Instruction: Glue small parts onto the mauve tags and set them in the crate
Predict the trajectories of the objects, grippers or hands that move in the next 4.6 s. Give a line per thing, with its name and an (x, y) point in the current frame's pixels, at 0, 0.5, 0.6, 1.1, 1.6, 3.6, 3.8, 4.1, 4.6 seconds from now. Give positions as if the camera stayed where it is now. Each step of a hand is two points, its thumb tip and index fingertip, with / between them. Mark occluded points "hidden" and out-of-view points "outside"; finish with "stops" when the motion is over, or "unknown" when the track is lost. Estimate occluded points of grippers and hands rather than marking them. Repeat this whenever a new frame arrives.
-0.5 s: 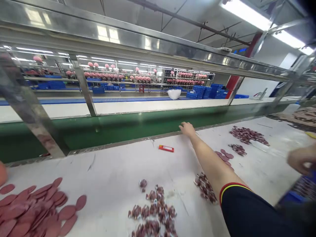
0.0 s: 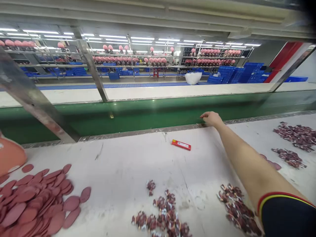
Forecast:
small maroon and white figure: (203, 123) (173, 228) hidden hidden hidden hidden hidden hidden hidden
small maroon and white figure: hidden hidden hidden (137, 136) (137, 136) (137, 136) (137, 136) (140, 145) (147, 167)
right hand: (200, 120)/(202, 119) (182, 205)/(181, 196) outside unknown

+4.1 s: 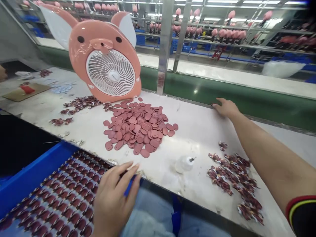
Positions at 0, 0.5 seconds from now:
small maroon and white figure: (212, 111) (220, 128)
left hand: (135, 179)/(137, 167) (148, 185)/(156, 178)
right hand: (216, 98)/(216, 102) (226, 119)/(227, 121)

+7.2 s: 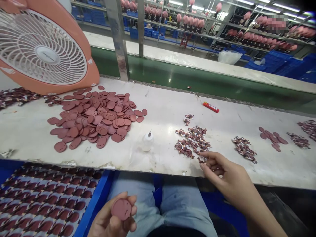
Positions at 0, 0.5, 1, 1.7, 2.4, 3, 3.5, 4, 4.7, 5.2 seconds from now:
mauve oval tag: hidden (133, 233) (129, 236) (130, 233) outside outside outside outside (61, 236) outside
small maroon and white figure: (202, 159) (146, 221) (135, 231) (134, 235) outside outside outside outside outside outside
right hand: (202, 165)/(199, 160) (151, 226)/(141, 224) (142, 234)/outside (141, 236)/outside outside outside outside outside outside outside

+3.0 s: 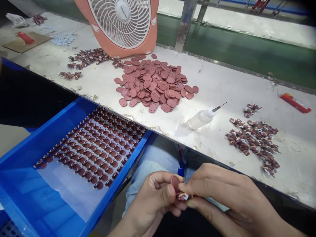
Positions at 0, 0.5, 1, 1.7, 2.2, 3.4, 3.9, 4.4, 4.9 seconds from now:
mauve oval tag: (176, 186) (169, 185) (163, 178) (124, 162) (99, 196) hidden hidden hidden hidden
small maroon and white figure: (183, 196) (174, 194) (169, 185) (117, 172) (92, 202) hidden hidden hidden hidden
mauve oval tag: hidden hidden hidden hidden hidden hidden (143, 117) (166, 143) (166, 167)
left hand: (175, 188)/(180, 186) (162, 185)/(173, 183) (145, 174)/(169, 165) (120, 169)/(120, 174) (93, 199)/(93, 204) (152, 108)/(147, 109) (149, 114)/(145, 119) (166, 140)/(171, 148) (165, 170)/(170, 158)
right hand: (190, 199)/(179, 196) (181, 205)/(173, 183) (174, 184)/(167, 181) (135, 188)/(129, 182) (160, 187)/(156, 186) (258, 84)/(260, 85) (263, 48)/(256, 61) (211, 149)/(204, 139) (197, 136)/(207, 126)

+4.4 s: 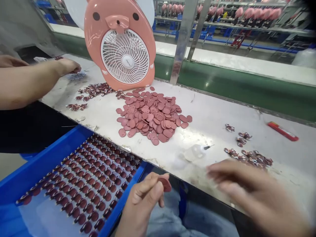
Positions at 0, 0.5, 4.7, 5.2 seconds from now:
mauve oval tag: (164, 184) (164, 218) hidden hidden
small maroon and white figure: hidden hidden (295, 215) (287, 210)
left hand: (164, 182)/(169, 190) (163, 224)/(169, 203) unknown
right hand: (208, 194)/(201, 180) (195, 173)/(205, 160) (190, 165)/(199, 146) (273, 206)/(281, 210)

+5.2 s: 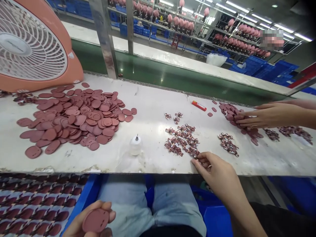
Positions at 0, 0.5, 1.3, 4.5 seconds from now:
mauve oval tag: hidden (113, 228) outside outside
small maroon and white figure: (199, 160) (165, 190) outside outside
right hand: (193, 161)/(198, 161) (170, 185)/(165, 185) outside outside/(97, 234)

